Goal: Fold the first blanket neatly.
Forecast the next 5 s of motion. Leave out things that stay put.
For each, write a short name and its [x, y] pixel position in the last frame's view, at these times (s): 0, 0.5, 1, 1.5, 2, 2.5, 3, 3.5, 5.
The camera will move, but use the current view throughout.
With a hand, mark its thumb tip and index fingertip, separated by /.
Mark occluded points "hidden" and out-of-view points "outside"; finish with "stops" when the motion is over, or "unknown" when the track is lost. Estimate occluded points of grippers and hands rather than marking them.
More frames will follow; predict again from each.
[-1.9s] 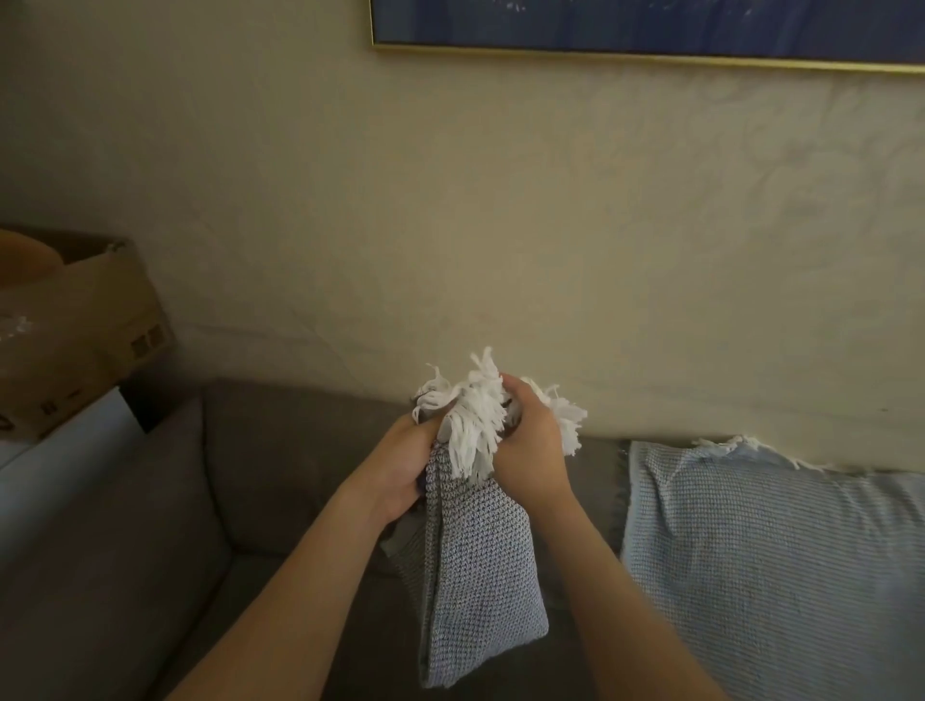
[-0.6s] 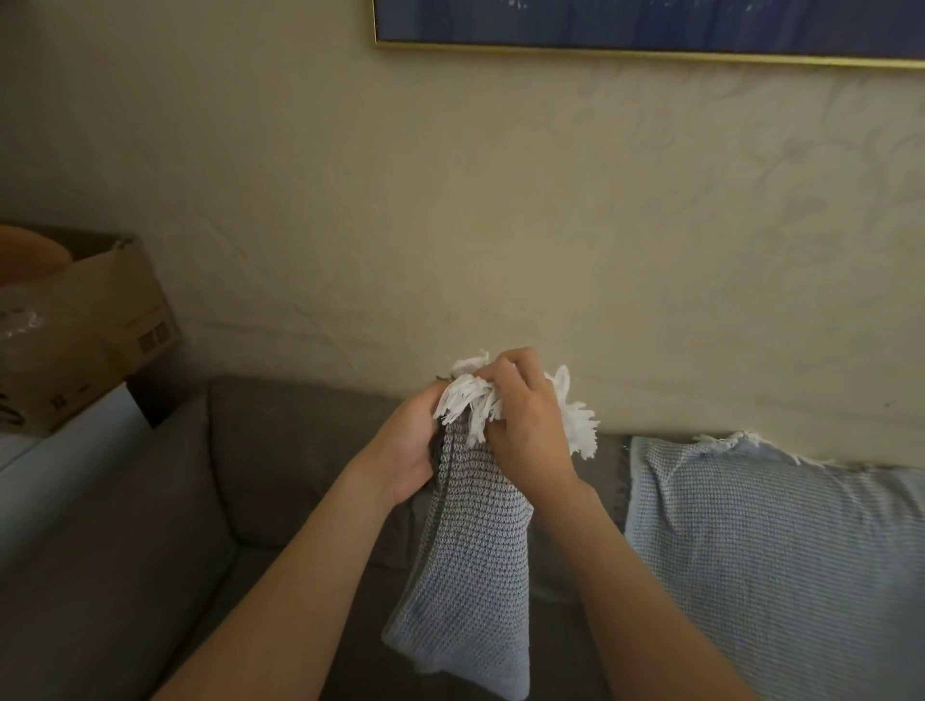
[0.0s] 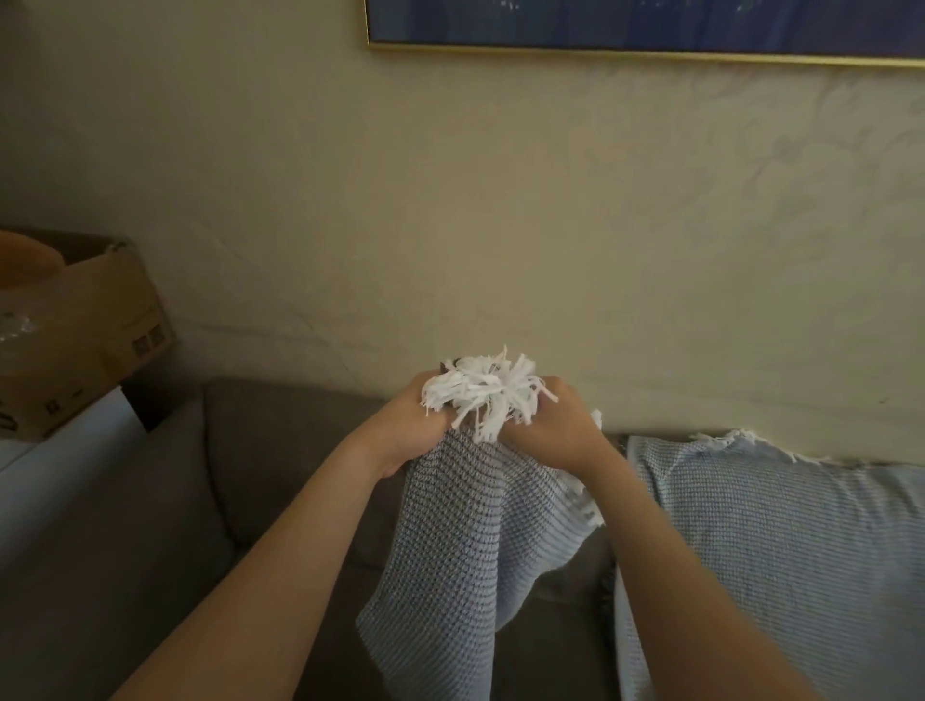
grey woven blanket with white fringe: [465, 528] [442, 489] [447, 504] [453, 543] [463, 533] [473, 539] [517, 544] [513, 561] [471, 562]
left hand: [472, 396]/[495, 384] [418, 362]/[424, 329] [365, 374]/[357, 346] [360, 409]/[364, 396] [347, 430]/[343, 410] [369, 427]/[377, 406] [419, 504]/[420, 432] [465, 478]/[483, 465] [456, 478]/[419, 471]
right hand: [486, 413]/[506, 428] [511, 522]/[501, 477] [543, 445]/[549, 437] [555, 491]/[554, 468] [510, 544]/[515, 515] [529, 455]/[562, 464] [520, 450]/[526, 453] [534, 438]/[541, 441] [533, 422]/[540, 432]

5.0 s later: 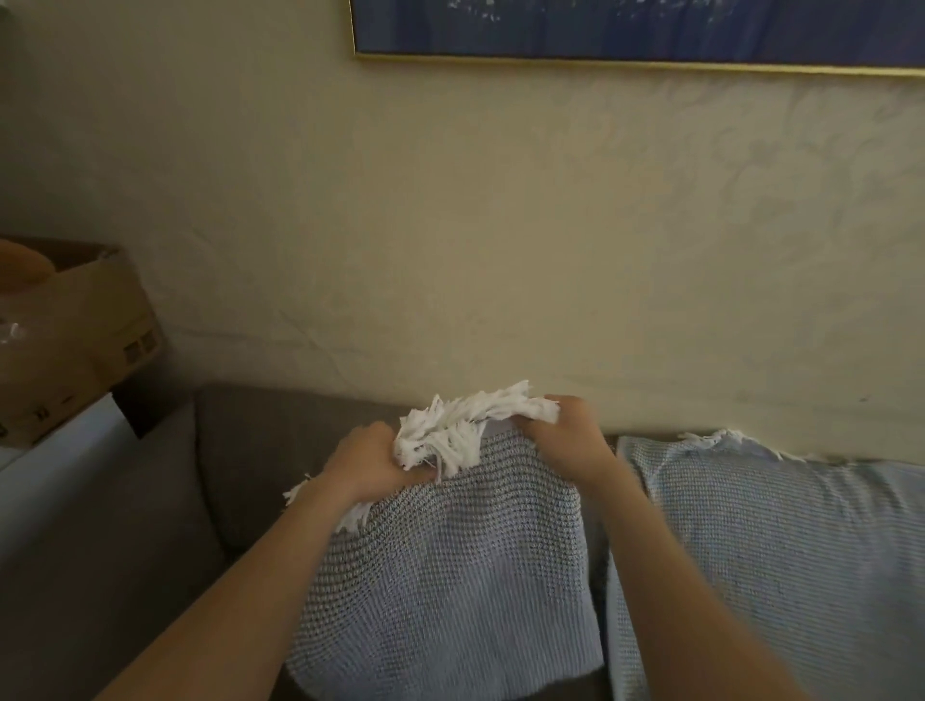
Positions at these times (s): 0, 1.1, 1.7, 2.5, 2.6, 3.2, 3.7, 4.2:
grey woven blanket with white fringe: [455, 556] [414, 547] [444, 526] [453, 523] [453, 521] [448, 508] [477, 527] [464, 513]
left hand: [441, 475]/[405, 469] [389, 439]/[407, 426] [452, 384]/[450, 409] [407, 444]/[408, 435] [403, 440]/[406, 432] [428, 417]/[442, 403] [428, 398]/[456, 401] [444, 419]/[443, 372]
right hand: [516, 419]/[523, 428] [451, 506]/[453, 490] [458, 443]/[466, 449] [479, 428]/[500, 431] [491, 422]/[506, 422] [448, 427]/[463, 436] [424, 468]/[422, 406] [480, 412]/[500, 357]

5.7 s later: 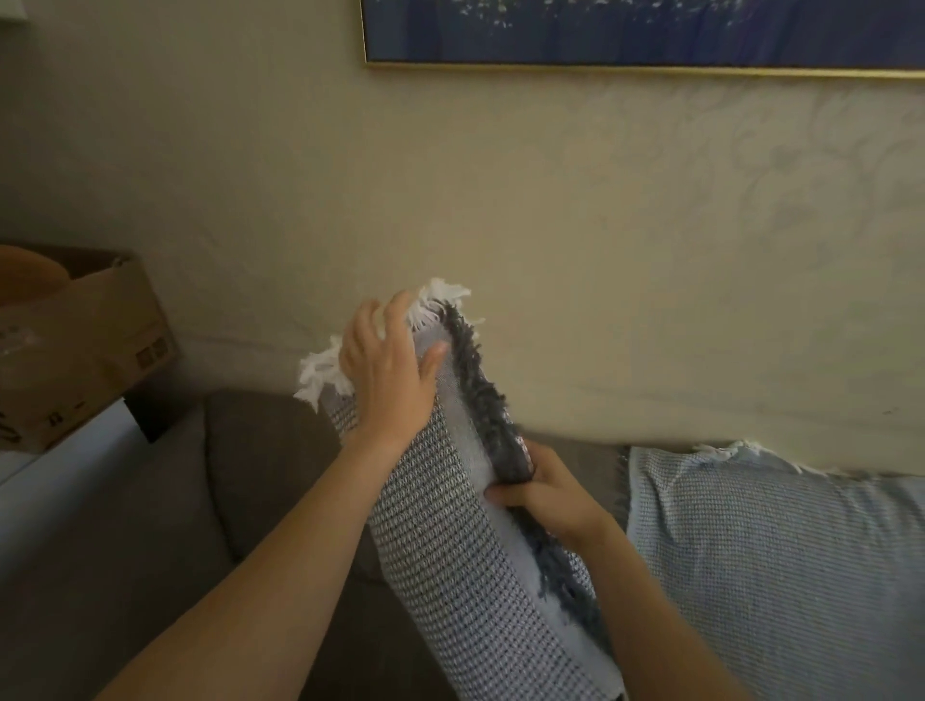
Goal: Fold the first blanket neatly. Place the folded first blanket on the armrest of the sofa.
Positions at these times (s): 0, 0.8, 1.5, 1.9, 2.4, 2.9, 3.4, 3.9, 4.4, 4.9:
grey woven blanket with white fringe: [455, 528] [479, 538] [468, 529] [465, 512] [479, 529] [472, 503] [462, 531] [478, 494] [434, 464] [382, 458]
left hand: [441, 341]/[400, 303] [430, 419]/[439, 432] [439, 514]/[442, 417] [456, 464]/[441, 421] [469, 464]/[458, 425] [497, 454]/[481, 407] [479, 505]/[467, 431] [454, 516]/[451, 468] [438, 432]/[423, 412] [342, 411]/[376, 415]
right hand: [490, 499]/[484, 469] [523, 453]/[540, 456] [495, 456]/[511, 421] [517, 482]/[524, 449] [535, 462]/[544, 450] [541, 445]/[547, 390] [476, 473]/[489, 427] [487, 406]/[523, 359] [463, 434]/[507, 404] [429, 443]/[404, 444]

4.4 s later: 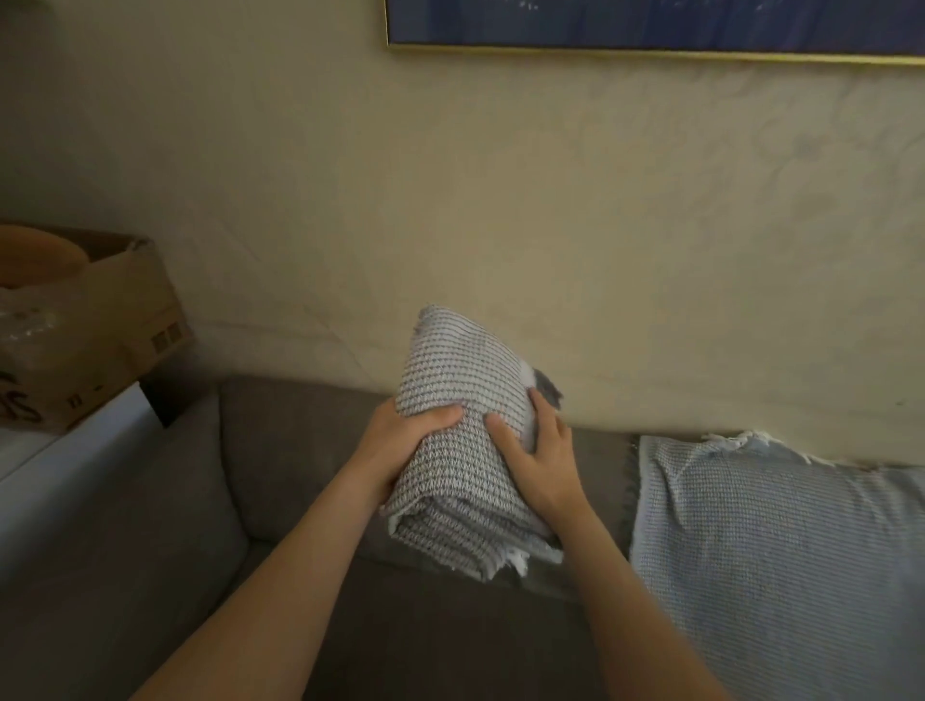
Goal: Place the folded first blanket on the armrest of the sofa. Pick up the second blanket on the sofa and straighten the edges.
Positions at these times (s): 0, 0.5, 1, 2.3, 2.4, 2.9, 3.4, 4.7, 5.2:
grey woven blanket with white fringe: [462, 445] [425, 441] [396, 468] [281, 485] [247, 490] [119, 534] [95, 560] [67, 560] [67, 560]
left hand: [468, 414]/[451, 395] [374, 392]/[405, 398] [348, 402]/[366, 420] [205, 473]/[202, 453] [165, 470]/[158, 447] [45, 511]/[29, 494] [63, 528]/[48, 494] [113, 483]/[117, 491] [306, 455]/[317, 458]
right hand: [493, 416]/[532, 388] [459, 424]/[433, 426] [420, 431]/[408, 449] [238, 470]/[311, 438] [205, 469]/[287, 450] [85, 521]/[133, 463] [56, 562]/[102, 512] [147, 507]/[158, 507] [338, 480]/[346, 492]

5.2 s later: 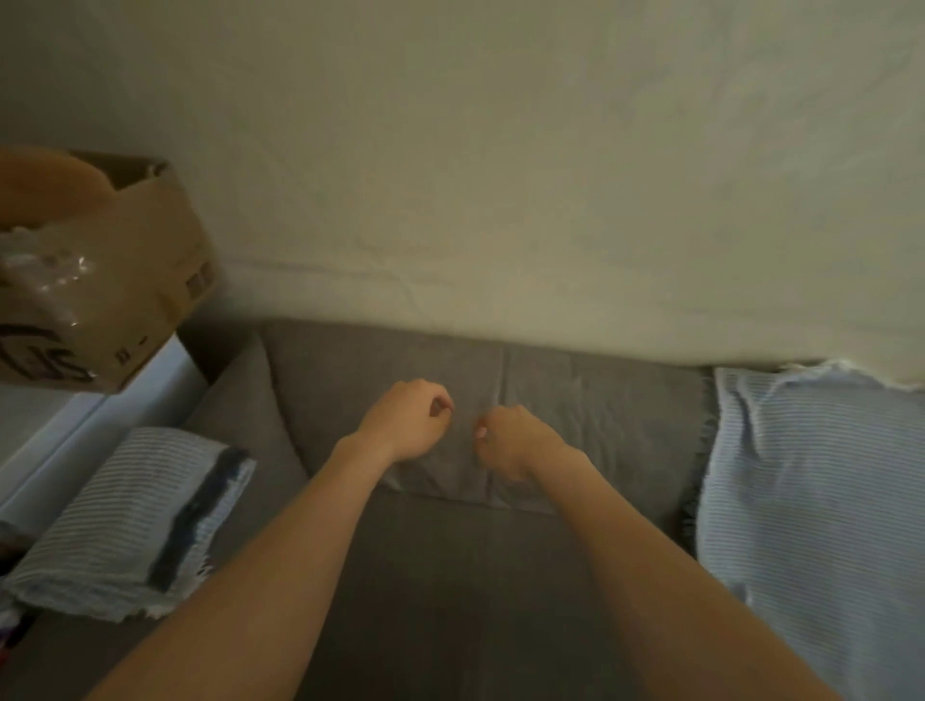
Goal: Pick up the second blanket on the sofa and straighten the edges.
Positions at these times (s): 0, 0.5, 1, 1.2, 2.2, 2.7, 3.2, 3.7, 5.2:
blue-grey woven blanket with white fringe: [831, 528] [831, 528] [831, 528] [831, 528] [831, 528] [916, 527] [908, 529] [920, 535] outside
left hand: [447, 411]/[454, 413] [600, 397]/[605, 398] [708, 429]/[704, 444] [767, 430]/[765, 440] [859, 442]/[847, 439] [797, 420]/[798, 396] [792, 409]/[799, 402] [803, 438]/[806, 427] outside
right hand: [481, 436]/[484, 447] [656, 386]/[655, 409] [786, 401]/[787, 425] [840, 413]/[825, 428] outside [861, 442]/[840, 411] [843, 450]/[826, 411] [841, 449]/[833, 431] outside

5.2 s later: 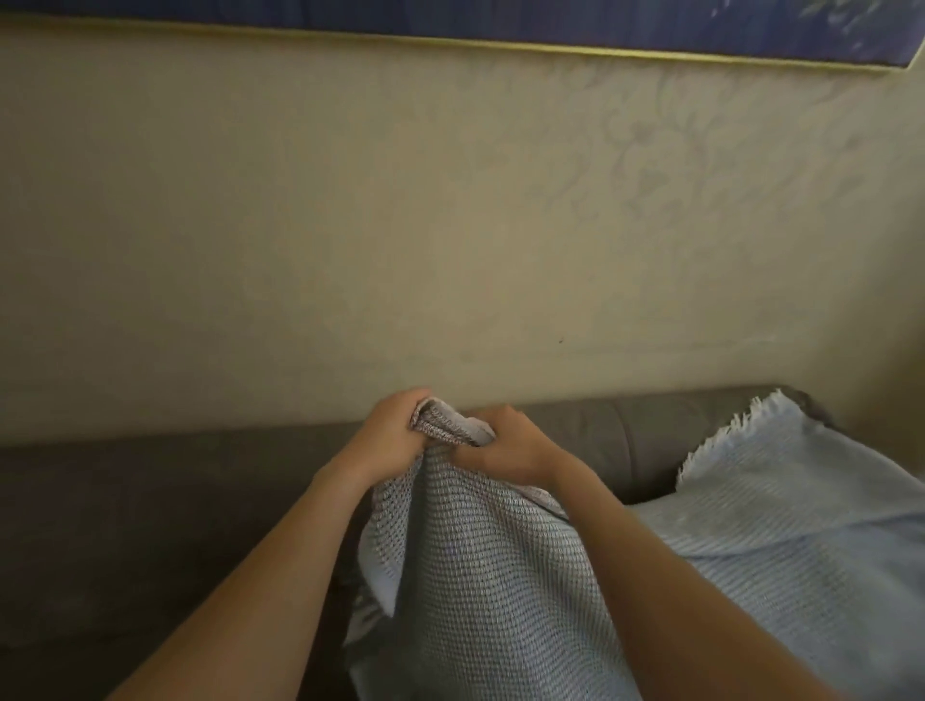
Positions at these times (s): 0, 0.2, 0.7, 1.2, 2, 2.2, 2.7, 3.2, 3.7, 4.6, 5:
blue-grey woven blanket with white fringe: [658, 571] [685, 551] [622, 547] [690, 550] [615, 566] [604, 568] [550, 548] [416, 516] [434, 573] [479, 650] [480, 637]
left hand: [431, 431]/[438, 428] [441, 423]/[446, 418] [442, 437]/[441, 417] [561, 467]/[575, 436] [404, 413]/[410, 401] [453, 419]/[466, 397] [455, 415]/[466, 432] [339, 329]/[338, 284] [373, 460]/[386, 429] [549, 550]/[543, 497] [476, 514]/[485, 531]
right hand: [452, 453]/[474, 457] [503, 474]/[511, 463] [579, 481]/[601, 478] [566, 453]/[591, 447] [648, 506]/[635, 495] [607, 462]/[598, 450] [487, 379]/[478, 359] [452, 362]/[455, 372] [506, 435]/[484, 421] [561, 518]/[568, 522] [527, 535]/[538, 535]

